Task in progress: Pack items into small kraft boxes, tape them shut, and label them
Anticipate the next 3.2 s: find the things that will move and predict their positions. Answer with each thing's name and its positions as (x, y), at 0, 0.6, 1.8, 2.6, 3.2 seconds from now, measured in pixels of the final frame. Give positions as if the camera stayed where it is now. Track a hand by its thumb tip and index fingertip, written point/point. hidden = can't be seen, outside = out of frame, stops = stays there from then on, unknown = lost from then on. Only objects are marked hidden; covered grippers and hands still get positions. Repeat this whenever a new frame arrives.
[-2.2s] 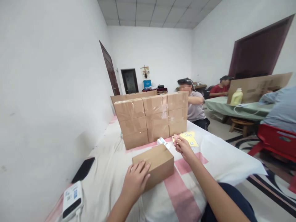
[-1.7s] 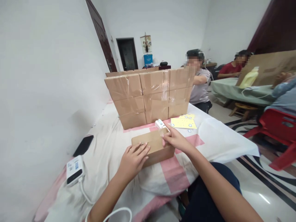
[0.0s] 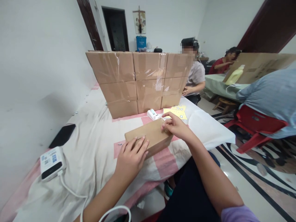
small kraft box: (149, 138) (140, 138) (145, 145) (156, 143) (168, 136)

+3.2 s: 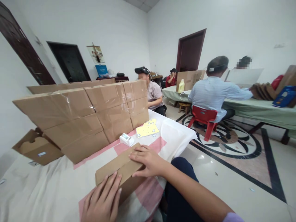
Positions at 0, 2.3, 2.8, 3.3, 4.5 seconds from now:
small kraft box: (121, 173) (162, 112) (155, 109) (154, 111) hidden
small kraft box: (38, 149) (38, 149) (38, 149) (38, 149) (29, 147)
right hand: (132, 179)/(128, 158) (163, 116)/(167, 111) (155, 116)/(160, 109) (105, 164)/(111, 169) (34, 160)/(45, 144)

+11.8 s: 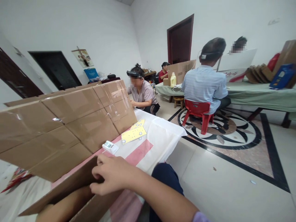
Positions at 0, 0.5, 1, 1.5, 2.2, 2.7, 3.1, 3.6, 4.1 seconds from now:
small kraft box: (81, 194) (82, 220) (72, 216) (71, 214) (70, 211) (59, 218) (63, 214) (76, 208) (79, 202)
small dark bottle with white cap: hidden (103, 197) (103, 199) (103, 193) (95, 201) (95, 201) hidden hidden hidden
right hand: (90, 192)/(100, 181) (115, 184)/(110, 183) (115, 183)/(110, 184) (113, 182)/(108, 185) (106, 177)/(98, 168) (104, 191)/(90, 181) (92, 180)/(93, 152) (98, 160)/(97, 160) (111, 144)/(111, 145)

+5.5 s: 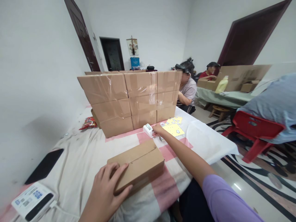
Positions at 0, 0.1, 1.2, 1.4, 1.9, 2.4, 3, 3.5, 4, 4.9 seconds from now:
yellow label sheet: (174, 130) (174, 130) (174, 130) (174, 130) (174, 130) (174, 130) (174, 130) (174, 130) (173, 138) (173, 127)
right hand: (150, 128)/(151, 129) (151, 129)/(151, 129) (151, 128)/(151, 129) (151, 128)/(151, 129) (153, 130)/(154, 130) (154, 132)/(156, 131) (153, 132)/(154, 133) (165, 138)/(167, 135) (172, 132)/(171, 130) (169, 123)/(167, 123)

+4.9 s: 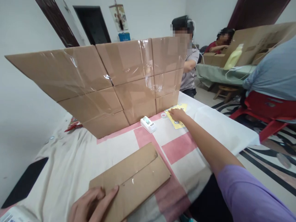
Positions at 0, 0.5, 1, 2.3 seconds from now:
right hand: (171, 113)/(169, 113) (168, 114)/(167, 111) (165, 110)/(164, 111) (153, 131)/(158, 125)

